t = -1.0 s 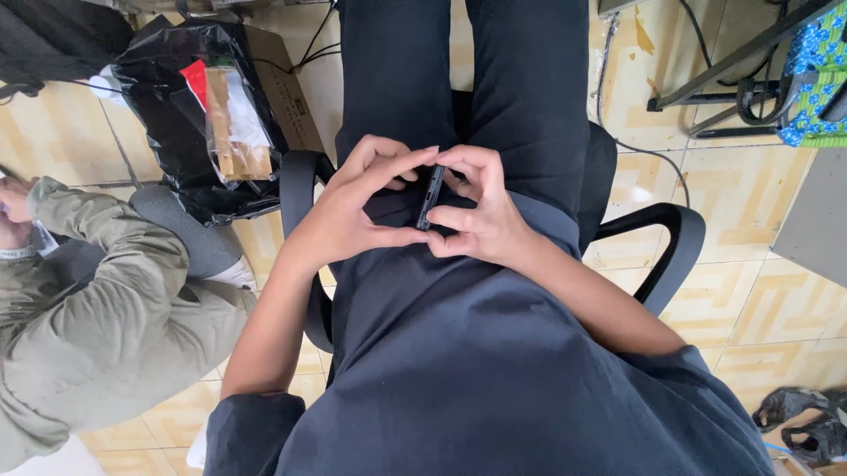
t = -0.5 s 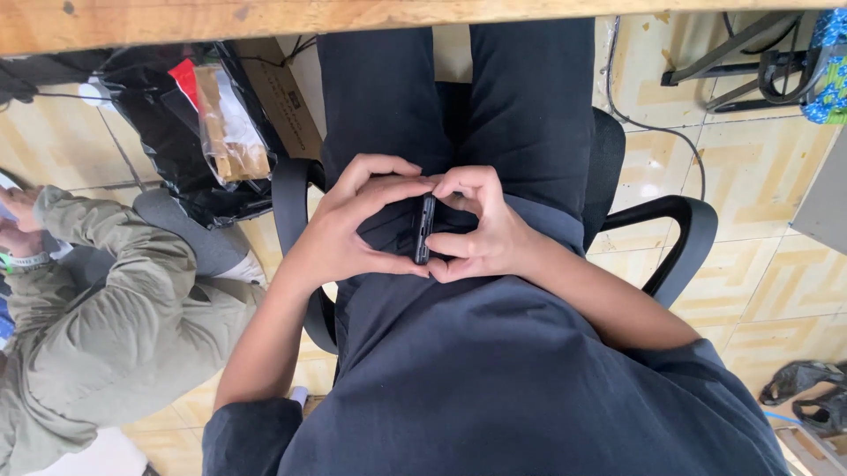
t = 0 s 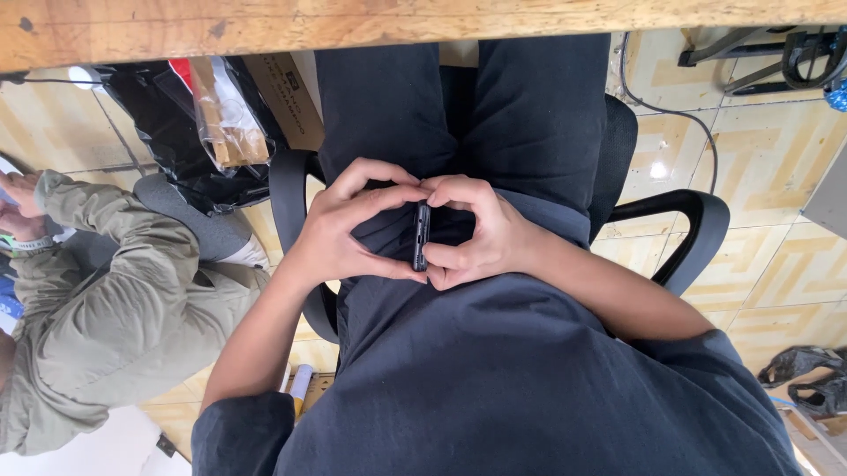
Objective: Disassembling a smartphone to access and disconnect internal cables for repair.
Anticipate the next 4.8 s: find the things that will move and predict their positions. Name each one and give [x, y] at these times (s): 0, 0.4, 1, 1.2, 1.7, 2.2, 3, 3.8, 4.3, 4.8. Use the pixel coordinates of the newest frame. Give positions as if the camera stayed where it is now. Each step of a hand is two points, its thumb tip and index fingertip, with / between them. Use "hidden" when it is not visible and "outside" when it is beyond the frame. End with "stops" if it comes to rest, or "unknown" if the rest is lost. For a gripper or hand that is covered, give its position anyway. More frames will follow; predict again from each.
black smartphone: [421, 237] [423, 238] [420, 224] [444, 238] [523, 428] hidden hidden hidden hidden hidden
left hand: [429, 274]/[420, 197] [431, 271]/[420, 201] [431, 261]/[417, 179] [461, 293]/[426, 185] [478, 404]/[469, 366] unknown
right hand: [423, 260]/[429, 253] [427, 257]/[427, 254] [422, 253]/[431, 237] [450, 293]/[450, 241] outside/[554, 351] unknown

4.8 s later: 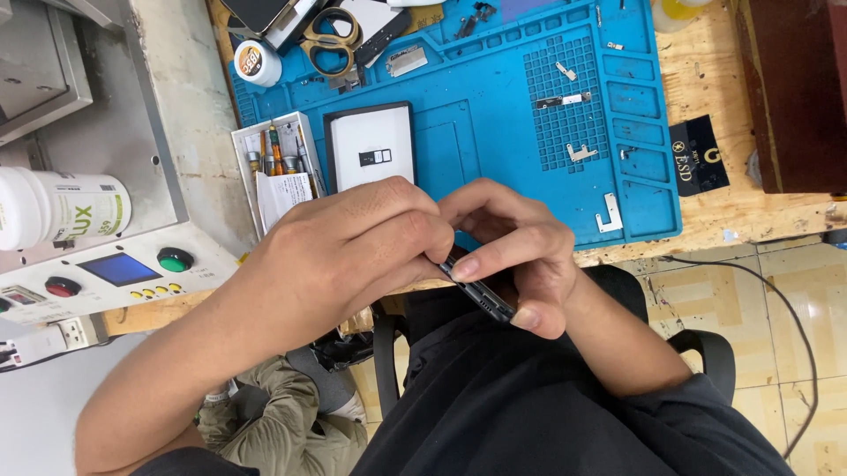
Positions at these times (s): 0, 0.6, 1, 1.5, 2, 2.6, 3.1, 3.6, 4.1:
black smartphone: [482, 286] [477, 285] [473, 292] [465, 306] [472, 310] [473, 308] [474, 314] [475, 310] [480, 315]
left hand: [453, 247]/[437, 256] [442, 243]/[437, 251] [444, 259]/[432, 263] [437, 278]/[435, 280] [426, 264]/[440, 280] [440, 292]/[444, 299] [448, 292]/[441, 293] [443, 302]/[449, 305] [458, 302]/[456, 305]
right hand: [518, 311]/[465, 274] [515, 311]/[463, 273] [509, 323]/[458, 282] [497, 335]/[449, 292] [502, 341]/[455, 303] [498, 349]/[466, 285] [498, 354]/[473, 287] [500, 351]/[482, 289] [497, 355]/[488, 289]

